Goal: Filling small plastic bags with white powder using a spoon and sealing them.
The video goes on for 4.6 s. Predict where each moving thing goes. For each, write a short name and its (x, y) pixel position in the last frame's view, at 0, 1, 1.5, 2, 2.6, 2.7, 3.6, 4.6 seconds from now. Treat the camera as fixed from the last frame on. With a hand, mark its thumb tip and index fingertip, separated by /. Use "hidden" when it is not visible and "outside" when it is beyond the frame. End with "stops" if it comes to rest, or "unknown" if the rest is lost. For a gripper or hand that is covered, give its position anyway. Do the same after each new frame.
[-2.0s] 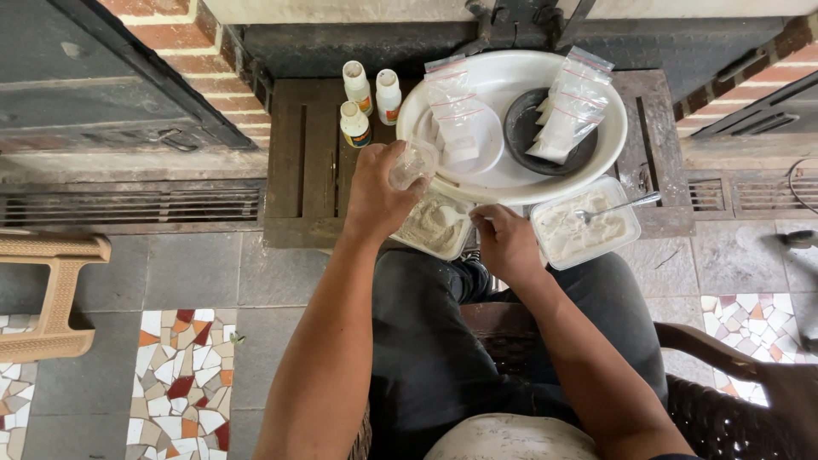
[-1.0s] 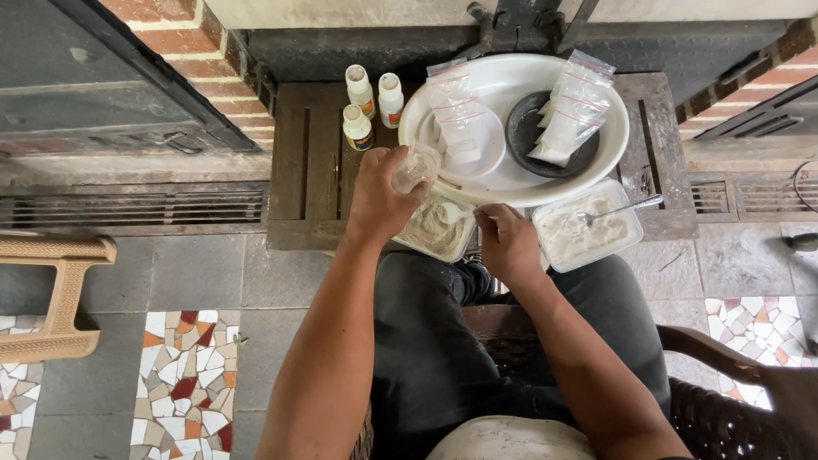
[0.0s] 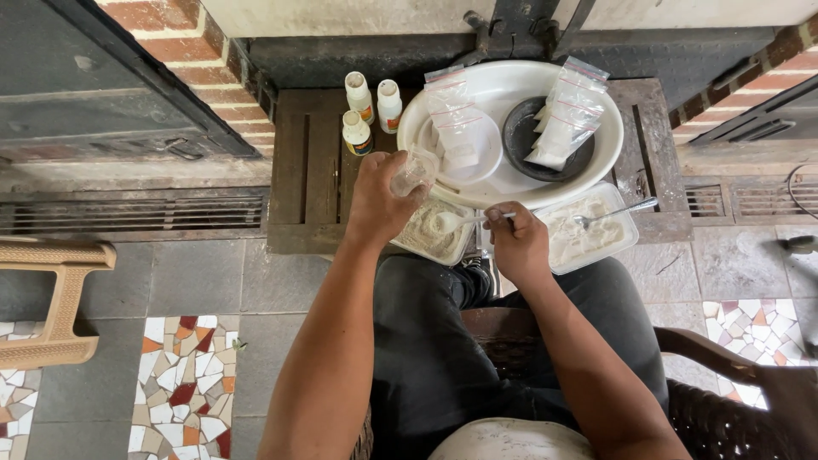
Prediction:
white plastic spoon: (476, 220) (480, 215) (491, 162) (478, 157) (478, 169) (500, 179) (456, 229) (490, 193)
right hand: (496, 213)/(488, 216) (513, 206)/(503, 209) (537, 150)/(523, 155) (510, 143)/(500, 151) (509, 176)/(498, 174) (542, 188)/(530, 186) (470, 224)/(464, 222) (532, 181)/(520, 187)

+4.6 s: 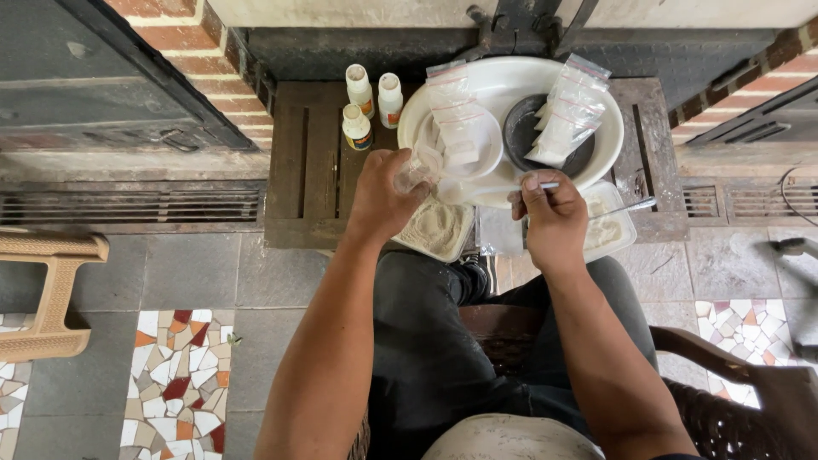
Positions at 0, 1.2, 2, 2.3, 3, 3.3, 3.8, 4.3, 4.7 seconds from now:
white plastic spoon: (492, 190) (465, 168) (455, 220) (464, 215) (458, 219) (458, 218) (480, 216) (489, 160) (490, 175)
right hand: (534, 178)/(522, 184) (484, 170)/(478, 168) (473, 218)/(468, 215) (479, 214)/(474, 211) (473, 216)/(468, 212) (472, 215)/(467, 211) (513, 207)/(503, 209) (525, 152)/(515, 159) (521, 178)/(514, 182)

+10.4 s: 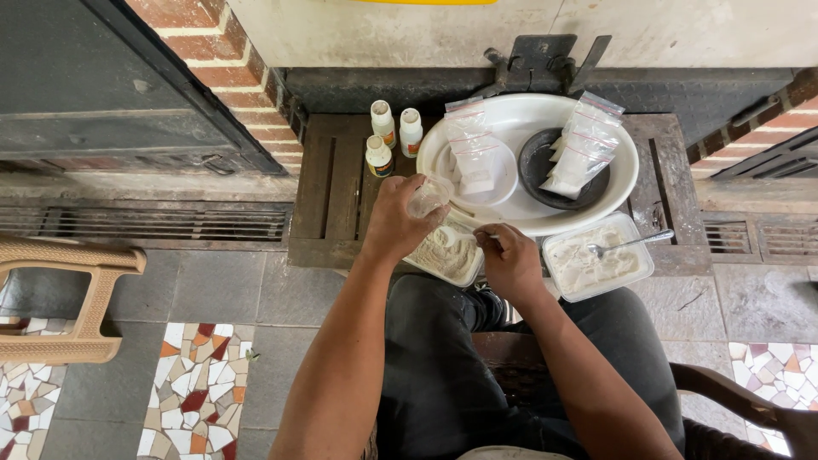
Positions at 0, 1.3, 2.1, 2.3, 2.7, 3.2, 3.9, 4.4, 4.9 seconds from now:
white plastic spoon: (467, 235) (465, 235) (498, 234) (511, 221) (493, 187) (502, 196) (446, 244) (452, 245) (459, 242)
right hand: (484, 230)/(479, 228) (484, 230)/(479, 228) (530, 232)/(519, 231) (559, 214)/(546, 217) (528, 179)/(518, 181) (527, 201)/(518, 201) (460, 247)/(457, 242) (466, 251)/(463, 245) (468, 249)/(465, 242)

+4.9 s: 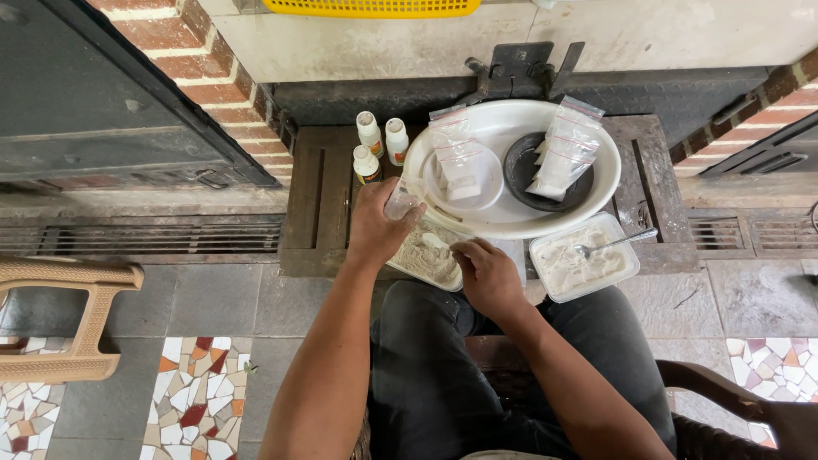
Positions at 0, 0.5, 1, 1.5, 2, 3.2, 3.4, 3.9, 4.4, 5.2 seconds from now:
white plastic spoon: (445, 247) (441, 249) (445, 247) (448, 246) (444, 250) (452, 240) (450, 246) (450, 247) (453, 246) (461, 243)
right hand: (454, 253)/(451, 247) (449, 253)/(446, 249) (453, 252)/(449, 247) (457, 248)/(453, 244) (452, 250)/(449, 248) (462, 244)/(459, 240) (457, 248)/(453, 244) (457, 247)/(454, 244) (462, 244)/(460, 241) (478, 243)/(473, 240)

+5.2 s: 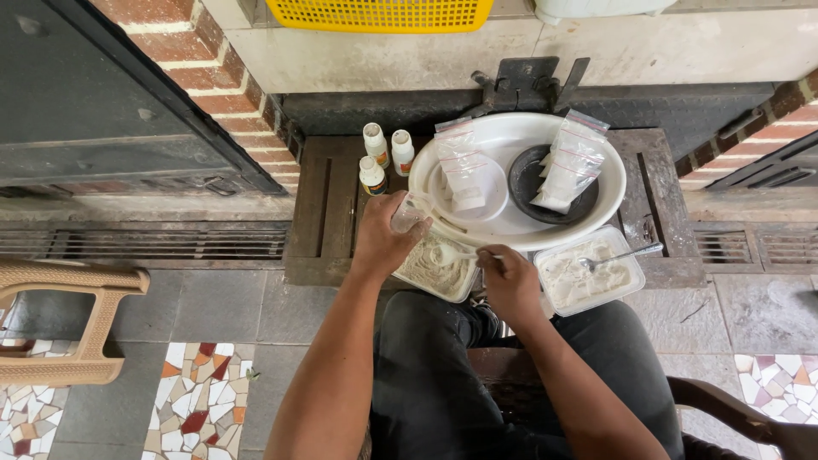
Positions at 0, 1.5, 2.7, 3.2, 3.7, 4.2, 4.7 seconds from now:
white plastic spoon: (465, 256) (426, 262) (428, 250) (422, 260) (441, 253) (462, 270) (466, 274)
right hand: (482, 256)/(477, 253) (438, 261)/(433, 257) (435, 255)/(429, 253) (426, 262)/(421, 261) (448, 260)/(441, 254) (471, 276)/(466, 268) (475, 278)/(473, 272)

